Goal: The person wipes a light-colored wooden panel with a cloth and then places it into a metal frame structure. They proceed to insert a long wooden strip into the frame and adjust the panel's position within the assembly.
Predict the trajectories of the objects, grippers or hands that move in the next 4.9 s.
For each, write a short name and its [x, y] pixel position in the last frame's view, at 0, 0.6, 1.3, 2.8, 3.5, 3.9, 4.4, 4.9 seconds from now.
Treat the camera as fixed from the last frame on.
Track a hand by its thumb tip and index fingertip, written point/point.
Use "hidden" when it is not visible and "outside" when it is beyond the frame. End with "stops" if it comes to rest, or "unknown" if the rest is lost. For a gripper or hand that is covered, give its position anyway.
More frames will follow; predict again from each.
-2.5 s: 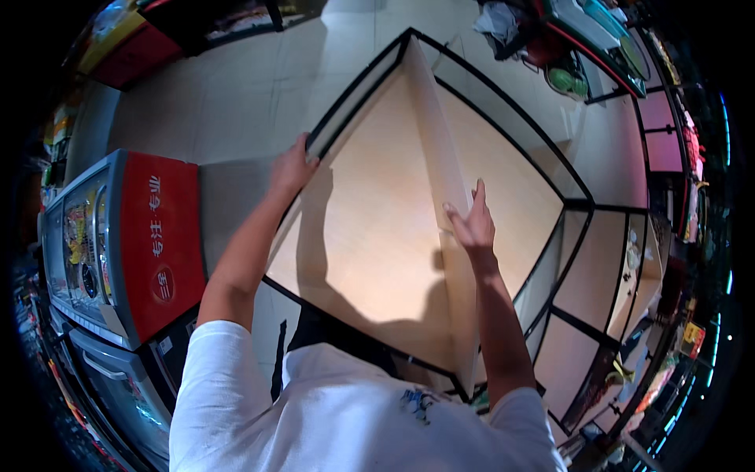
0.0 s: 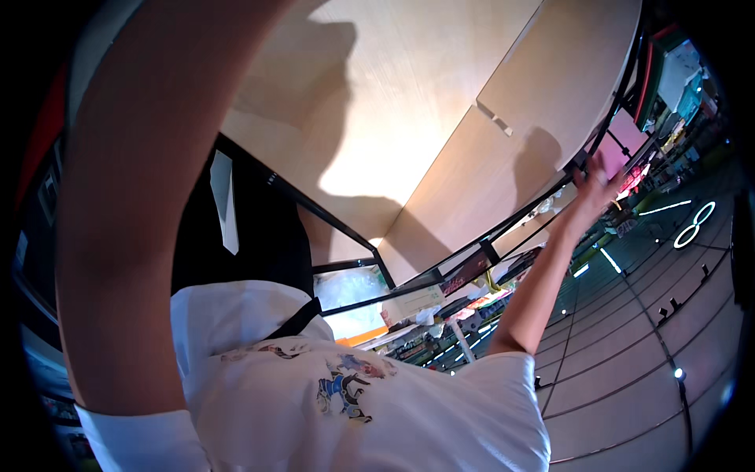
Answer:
slotted light wooden divider panel: [525, 136] [510, 150] [509, 125] [505, 138] [486, 127] [504, 138] [491, 186] [491, 186]
right hand: [600, 172]/[614, 169] [545, 158]/[557, 154] [494, 126]/[506, 119] [485, 120]/[488, 108] [471, 83]/[472, 77] [508, 129]/[508, 129] [368, 290]/[372, 285] [303, 289]/[307, 267]

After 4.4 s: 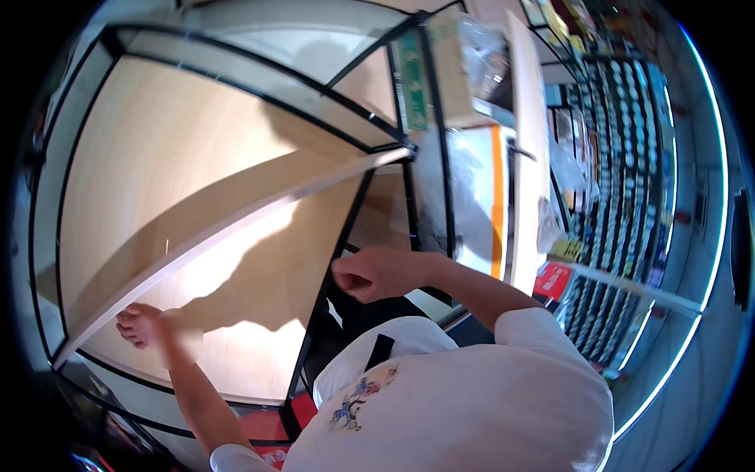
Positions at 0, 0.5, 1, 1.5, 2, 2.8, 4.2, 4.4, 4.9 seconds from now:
long slotted wooden board with label residue: [528, 153] [528, 153] [528, 153] [557, 159] [563, 189] [325, 350] [512, 390] [526, 397] [523, 405]
torn white paper strip: hidden hidden hidden hidden hidden hidden [530, 350] [538, 357] [553, 377]
white printed label strip: hidden hidden hidden hidden hidden [226, 429] [576, 393] [584, 405] [595, 432]
left hand: [128, 307]/[118, 318] [321, 328]/[306, 310] [262, 339]/[248, 319] [313, 326]/[310, 304] [380, 265]/[372, 235] [254, 366]/[245, 354] [552, 384]/[569, 378] [556, 393]/[565, 393] [570, 414]/[566, 419]
right hand: [358, 294]/[354, 288] [384, 308]/[370, 291] [499, 216]/[520, 203] [548, 218]/[553, 210] [564, 285]/[568, 266] [494, 327]/[510, 309] [536, 354]/[533, 351] [541, 360]/[543, 357] [565, 372]/[563, 370]

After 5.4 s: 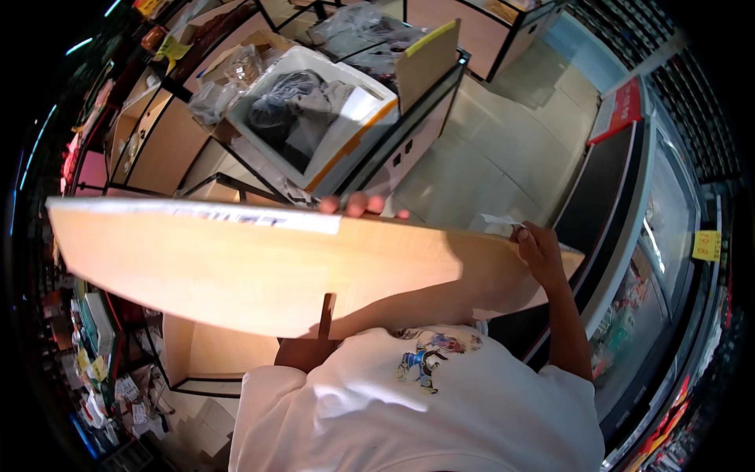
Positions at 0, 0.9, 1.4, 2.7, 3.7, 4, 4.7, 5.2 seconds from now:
long slotted wooden board with label residue: [330, 274] [374, 219] [459, 268] [458, 270] [446, 246] [447, 237] [349, 164] [363, 159]
torn white paper strip: [497, 224] [521, 242] [638, 257] [650, 302] [624, 258] [603, 248] hidden hidden
white printed label strip: [230, 215] [332, 149] hidden hidden hidden hidden hidden hidden
left hand: [292, 233]/[321, 211] [348, 216]/[327, 198] [442, 252]/[423, 230] [427, 259]/[411, 234] [443, 232]/[429, 215] [439, 224]/[425, 207] [463, 213]/[444, 190] [452, 219]/[437, 204]
right hand: [518, 229]/[514, 240] [529, 265]/[528, 261] [639, 273]/[646, 247] [673, 245]/[662, 246] [604, 249]/[607, 251] [559, 232]/[561, 233] [639, 281]/[637, 281] [625, 310]/[626, 302]

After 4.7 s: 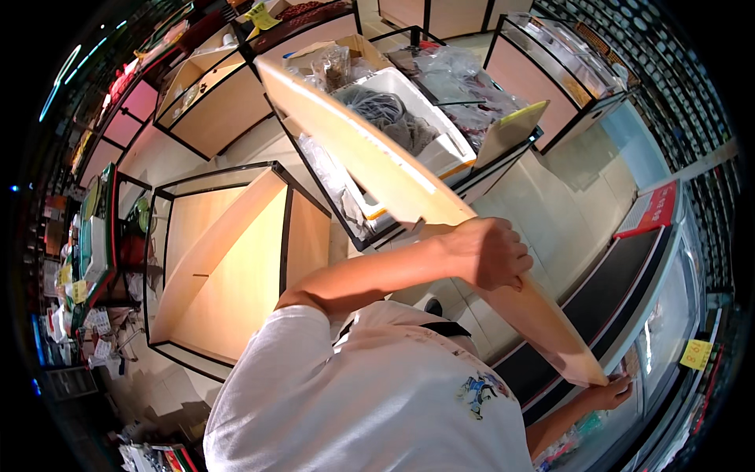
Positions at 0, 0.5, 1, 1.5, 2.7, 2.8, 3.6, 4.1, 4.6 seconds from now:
long slotted wooden board with label residue: [431, 212] [442, 212] [460, 209] [442, 193] [440, 192] [435, 190] [446, 198] [448, 200] [443, 187]
white printed label strip: hidden hidden [428, 127] [410, 123] [417, 174] [402, 149] [380, 268] [392, 266] [401, 292]
left hand: [515, 288]/[506, 265] [501, 290]/[494, 273] [505, 285]/[502, 268] [456, 189]/[443, 216] [420, 156]/[414, 141] [396, 156]/[393, 147] [351, 306]/[357, 299] [373, 264]/[386, 261] [402, 281]/[407, 279]
right hand: [628, 375]/[626, 375] [609, 398]/[611, 390] [504, 311]/[513, 297] [485, 314]/[492, 300] [479, 319]/[486, 306] [477, 320]/[484, 306] [485, 316]/[499, 309] stops

